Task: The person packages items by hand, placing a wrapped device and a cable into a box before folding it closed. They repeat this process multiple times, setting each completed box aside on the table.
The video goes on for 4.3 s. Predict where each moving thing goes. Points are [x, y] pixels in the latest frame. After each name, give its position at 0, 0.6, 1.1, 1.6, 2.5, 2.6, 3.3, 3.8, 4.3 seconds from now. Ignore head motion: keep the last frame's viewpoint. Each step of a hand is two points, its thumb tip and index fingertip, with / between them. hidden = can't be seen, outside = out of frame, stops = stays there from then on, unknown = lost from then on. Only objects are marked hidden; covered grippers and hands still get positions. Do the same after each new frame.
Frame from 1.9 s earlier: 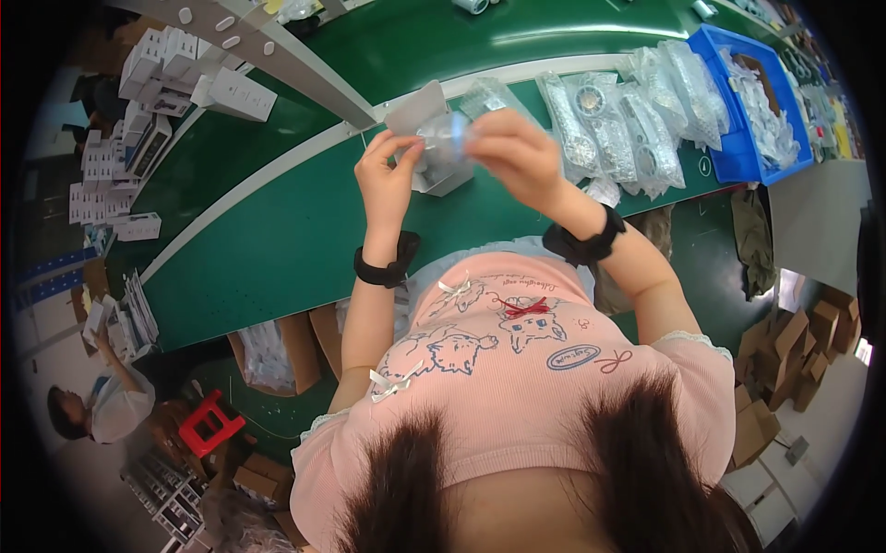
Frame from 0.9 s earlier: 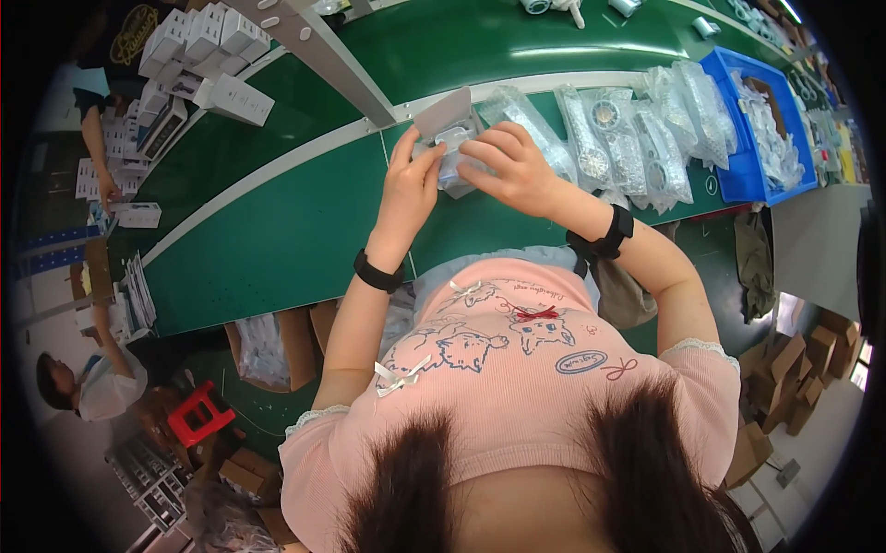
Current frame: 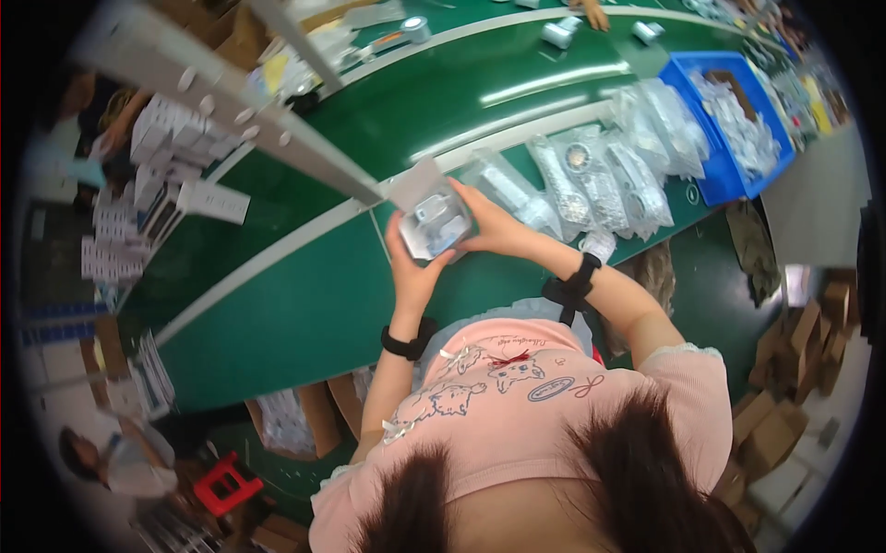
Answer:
white product box: [433, 217] [444, 68] [399, 94] stops
white product box: hidden hidden hidden hidden [171, 358] [171, 358] [168, 389] [174, 283] [283, 285]
bubble-wrapped handheld fan: [512, 191] [512, 191] [539, 195] [486, 193] [501, 212] stops
small bagged cable: [439, 221] [448, 57] hidden hidden hidden hidden hidden hidden hidden
small bagged cable: [598, 246] [598, 246] [598, 246] [525, 233] [531, 232] [536, 227] hidden hidden [526, 245]
left hand: [454, 254]/[402, 211] [479, 230]/[457, 200] [539, 205]/[513, 166] [476, 206]/[455, 182] [475, 232]/[452, 210] [419, 249]/[401, 235] [182, 342]/[177, 342] [204, 318]/[215, 310] [343, 281]/[326, 230]
right hand: [459, 246]/[451, 177] [460, 89]/[486, 45] [603, 264]/[611, 247] [536, 250]/[534, 237] [526, 206]/[529, 185] [523, 211]/[526, 189] [507, 205]/[516, 186] [375, 250]/[356, 201] [413, 291]/[413, 200]

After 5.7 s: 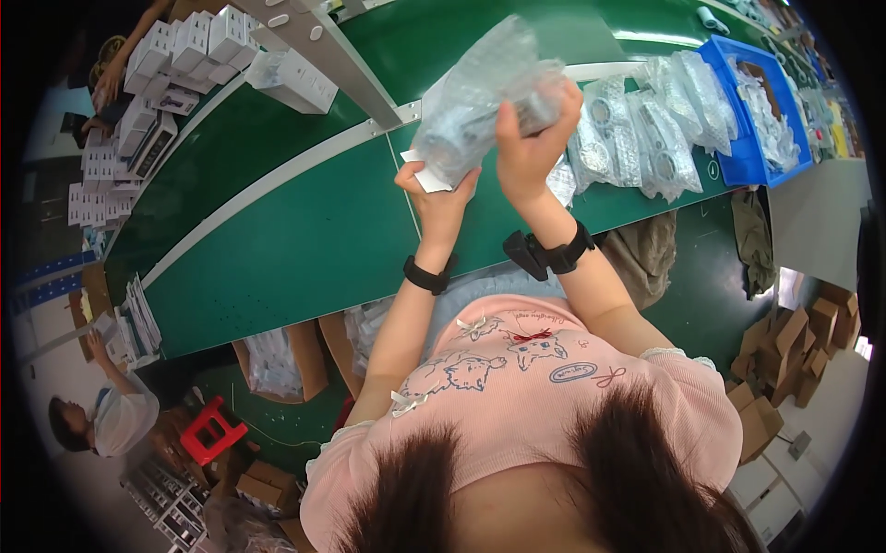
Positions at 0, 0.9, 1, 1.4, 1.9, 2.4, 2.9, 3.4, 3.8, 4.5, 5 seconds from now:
white product box: [436, 155] [427, 181] [444, 182] [455, 189] [433, 199] [427, 197] [435, 203] [422, 192] [422, 196] outside outside
bubble-wrapped handheld fan: [480, 100] [438, 172] [458, 173] [464, 172] [445, 185] [441, 186] [450, 189] hidden hidden hidden hidden
small bagged cable: [559, 180] [559, 180] [559, 180] [543, 153] [506, 206] [510, 205] [532, 214] [428, 188] [429, 184] outside outside
left hand: [476, 171]/[420, 162] [454, 201]/[397, 191] [463, 206]/[411, 186] [457, 199]/[442, 170] [458, 226]/[398, 183] [467, 221]/[403, 175] [433, 205]/[424, 193] [412, 186]/[402, 183] [415, 193]/[391, 170] [425, 218]/[406, 190] [444, 210]/[438, 187]
right hand: [513, 93]/[546, 75] [533, 124]/[535, 103] [545, 131]/[544, 116] [538, 119]/[532, 98] [475, 205]/[459, 142] [487, 198]/[477, 166] [522, 217]/[516, 197] [455, 221]/[442, 214] [469, 228]/[443, 207] [428, 37]/outside [420, 21]/outside

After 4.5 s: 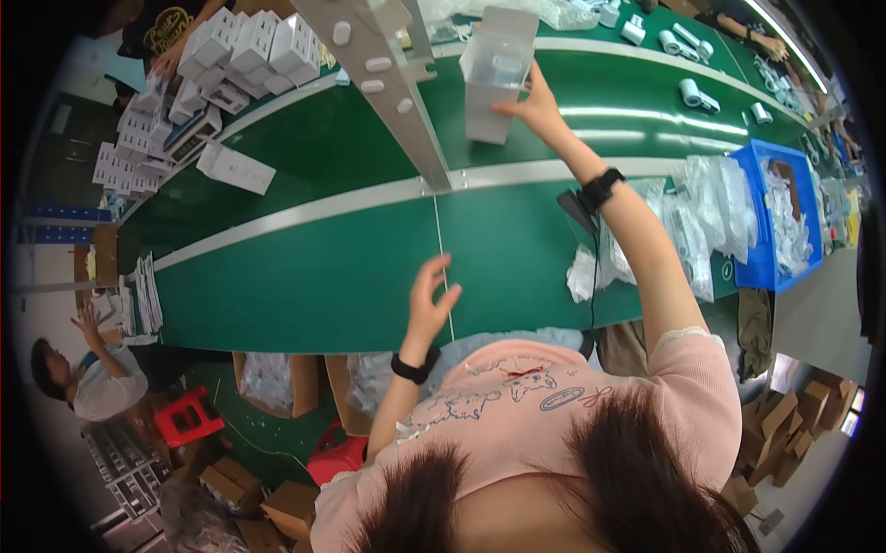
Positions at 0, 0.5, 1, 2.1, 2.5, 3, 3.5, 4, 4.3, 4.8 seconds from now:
white product box: [496, 80] [478, 54] [486, 56] stops
small bagged cable: [501, 66] [481, 45] hidden hidden hidden hidden hidden hidden hidden hidden
handful of bagged cables: hidden hidden hidden hidden [757, 239] [779, 232] [630, 193] [595, 238] stops
left hand: [459, 289]/[446, 258] [477, 283]/[475, 260] [539, 279]/[544, 237] [605, 239]/[608, 212] [605, 238]/[609, 215] [570, 232]/[570, 210] [550, 196]/[545, 181] [563, 223]/[556, 202] [552, 221]/[544, 204] [570, 261]/[556, 236]
right hand: [494, 111]/[514, 58] [485, 86]/[514, 40] [642, 203]/[653, 177] [752, 245]/[773, 224] [752, 237]/[768, 221] [785, 227]/[794, 219] [639, 190]/[646, 163] [772, 185]/[786, 168] [750, 211]/[740, 168] [750, 191]/[746, 176]

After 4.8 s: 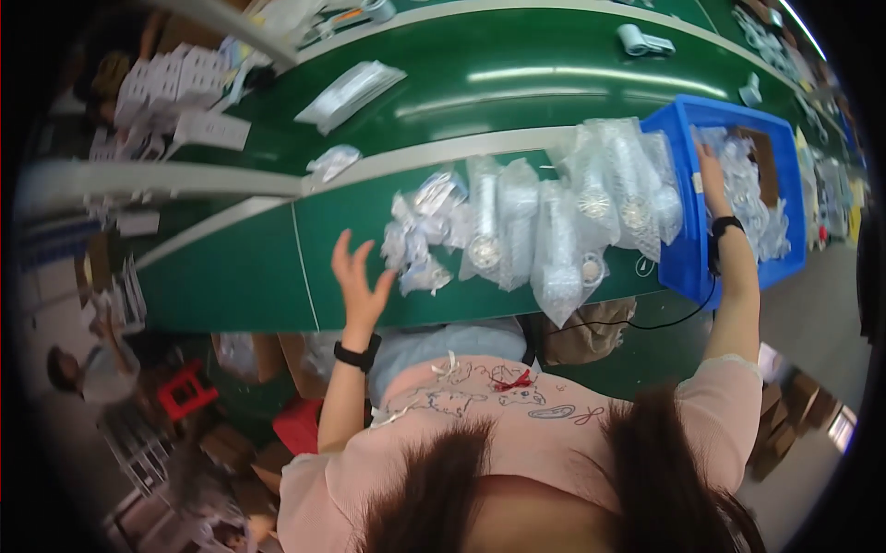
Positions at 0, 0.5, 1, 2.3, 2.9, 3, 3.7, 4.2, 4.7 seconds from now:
white product box: hidden hidden hidden [132, 317] [139, 304] [144, 301] [121, 282] [102, 356] [125, 357]
bubble-wrapped handheld fan: [350, 95] [350, 95] [350, 95] [350, 95] [350, 95] [350, 95] [349, 138] [365, 234] [329, 240]
handful of bagged cables: [422, 238] [420, 217] [393, 248] hidden hidden hidden hidden hidden hidden
large handful of bagged cables: [723, 163] [773, 161] [449, 176] [386, 230] [368, 251] stops
left hand: [389, 267]/[370, 244] [428, 270]/[431, 244] [338, 284]/[328, 264] [360, 266]/[361, 245] [168, 286]/[155, 281] [168, 290]/[156, 281] [168, 277]/[171, 269] [205, 299]/[216, 249] [185, 289]/[179, 267]
right hand: [700, 161]/[695, 141] [784, 162]/[796, 155] [444, 190]/[449, 170] [440, 184]/[451, 160] [329, 119]/[298, 98] [314, 115]/[276, 98] [328, 133]/[321, 121] [316, 228]/[329, 221] [320, 252]/[326, 238]

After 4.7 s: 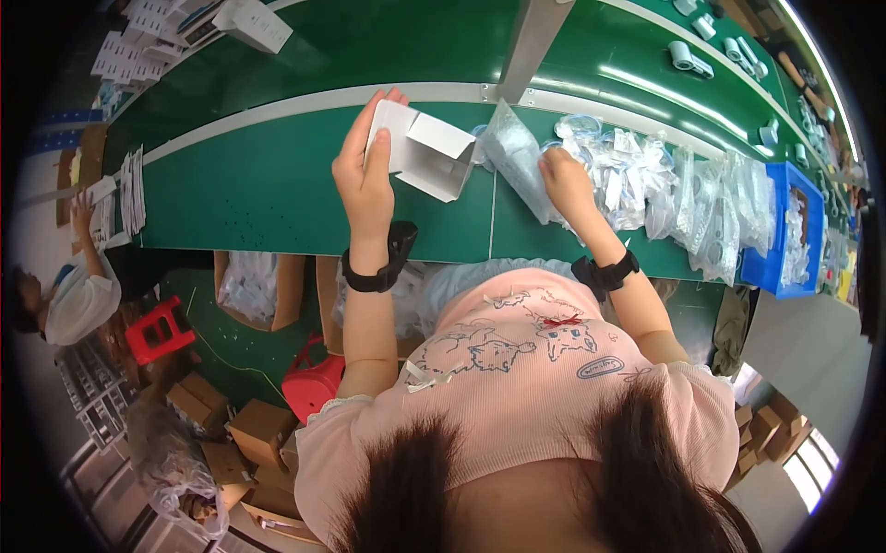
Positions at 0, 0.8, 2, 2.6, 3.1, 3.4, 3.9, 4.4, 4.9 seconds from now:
white product box: [428, 153] [454, 165] [446, 224] [454, 99] [394, 78] [396, 95] [441, 109] [469, 148] [456, 164]
bubble-wrapped handheld fan: [518, 159] [505, 184] stops
bubble-wrapped handheld fan: hidden [567, 55] [567, 55] [567, 55] [528, 61] [499, 70] [635, 84] [595, 102] [504, 95]
left hand: [382, 131]/[380, 93] [408, 200]/[437, 173] [455, 252]/[480, 225] [457, 222]/[398, 140] [423, 159]/[368, 111] [435, 168]/[384, 126] [454, 168]/[417, 124] [485, 191]/[436, 141] [498, 200]/[438, 146]
right hand: [538, 166]/[546, 153] [493, 199]/[466, 110] [461, 236]/[404, 210] [481, 205]/[486, 116] [561, 41]/[563, 41] [575, 38]/[576, 32] [677, 76]/[669, 51] [699, 78]/[671, 57] [595, 21]/[565, 27]

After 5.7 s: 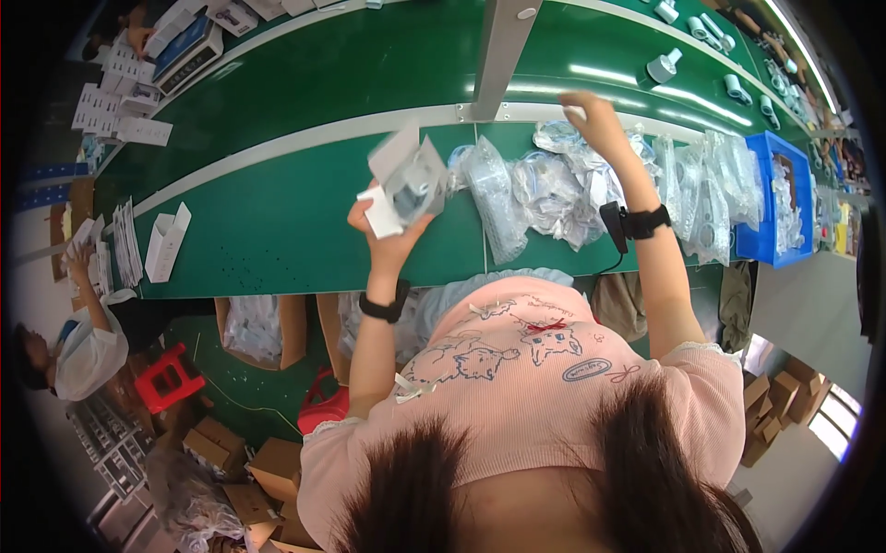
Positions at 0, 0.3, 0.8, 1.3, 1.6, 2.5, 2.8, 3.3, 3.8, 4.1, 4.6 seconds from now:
white product box: [406, 184] [398, 194] [404, 192] [393, 190] [392, 198] [328, 36] [312, 47] stops
white product box: [166, 243] [166, 243] [166, 243] [166, 243] [166, 243] [189, 188] [297, 137] [489, 157] [438, 158] [425, 146] [432, 162]
bubble-wrapped handheld fan: hidden hidden hidden hidden hidden [658, 55] [658, 55] [658, 55] [636, 70] [625, 74] [486, 96]
small bagged cable: [556, 137] [556, 139] [541, 132] [384, 202] [400, 198] [329, 37] [312, 44] [312, 44] hidden hidden hidden
left hand: [430, 216]/[370, 199] [418, 225]/[375, 200] [392, 211]/[384, 209] [378, 197]/[372, 198] [371, 203]/[368, 201] [188, 204]/[185, 207] [282, 178]/[277, 192] [484, 219]/[426, 117] [438, 219]/[388, 159] [438, 192]/[390, 150] [458, 186]/[402, 172]
right hand: [561, 114]/[555, 100] [564, 145]/[560, 125] [548, 143]/[551, 133] [430, 211]/[418, 209] [438, 246]/[422, 226] [363, 60]/[343, 58] [366, 168]/[346, 102] [529, 242]/[486, 203] [626, 62]/[636, 40] [627, 61]/[636, 38] [513, 76]/[538, 54]

